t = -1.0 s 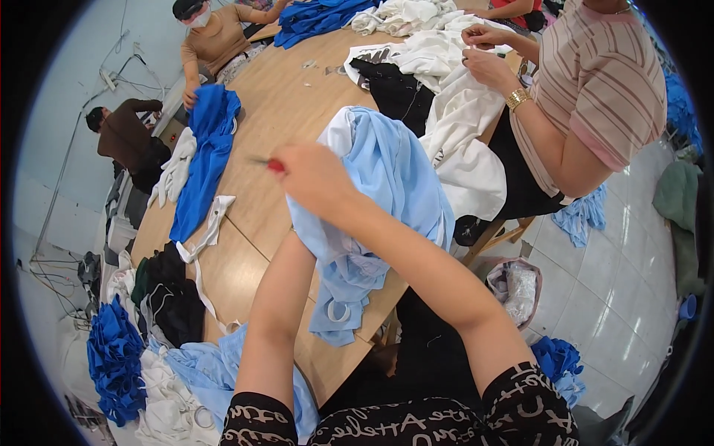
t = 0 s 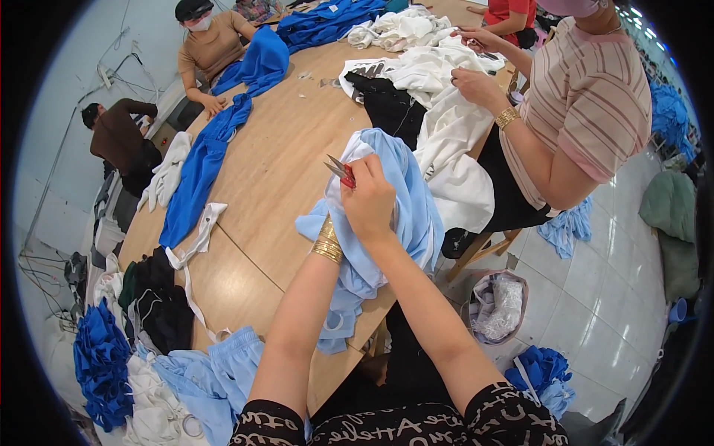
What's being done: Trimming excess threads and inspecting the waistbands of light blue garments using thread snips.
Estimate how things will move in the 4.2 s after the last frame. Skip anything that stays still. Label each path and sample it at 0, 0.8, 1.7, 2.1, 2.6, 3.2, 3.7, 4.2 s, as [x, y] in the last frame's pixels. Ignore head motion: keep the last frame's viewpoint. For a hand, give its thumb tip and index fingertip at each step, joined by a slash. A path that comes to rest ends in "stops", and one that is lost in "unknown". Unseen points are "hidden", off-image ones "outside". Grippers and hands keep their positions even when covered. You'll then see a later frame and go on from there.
light blue shorts with white drawstring: [385, 217] [382, 216] [349, 262] [346, 266] [350, 272] [301, 312] [320, 301] [322, 301]
red-handled thread snips: [344, 173] [338, 183] [356, 272] [360, 268] [371, 266] [375, 281] [408, 306] [389, 310]
left hand: [375, 176]/[371, 164] [323, 182]/[319, 173] [305, 268]/[317, 262] [308, 264]/[321, 259] [311, 261]/[323, 257] [275, 303]/[293, 287] [325, 323]/[330, 310] [329, 319]/[332, 305]
right hand: [347, 178]/[351, 171] [331, 184]/[339, 182] [343, 272]/[347, 265] [348, 265]/[352, 261] [356, 261]/[356, 257] [351, 285]/[353, 281] [374, 310]/[372, 298] [356, 320]/[361, 313]

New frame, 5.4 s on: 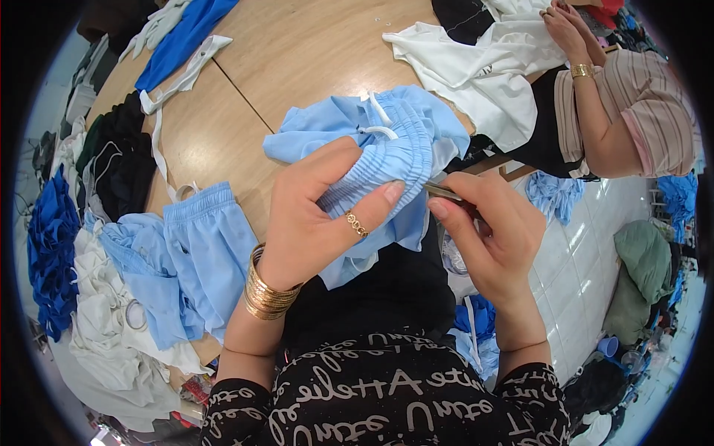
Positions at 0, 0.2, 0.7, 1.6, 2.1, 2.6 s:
light blue shorts with white drawstring: [374, 156] [378, 156] [380, 159] [384, 157] [386, 161] [389, 162]
left hand: [393, 190]/[356, 189] [399, 192]/[355, 189] [404, 192]/[383, 190] [408, 193]/[373, 196] [408, 199]/[370, 199] [412, 194]/[377, 197]

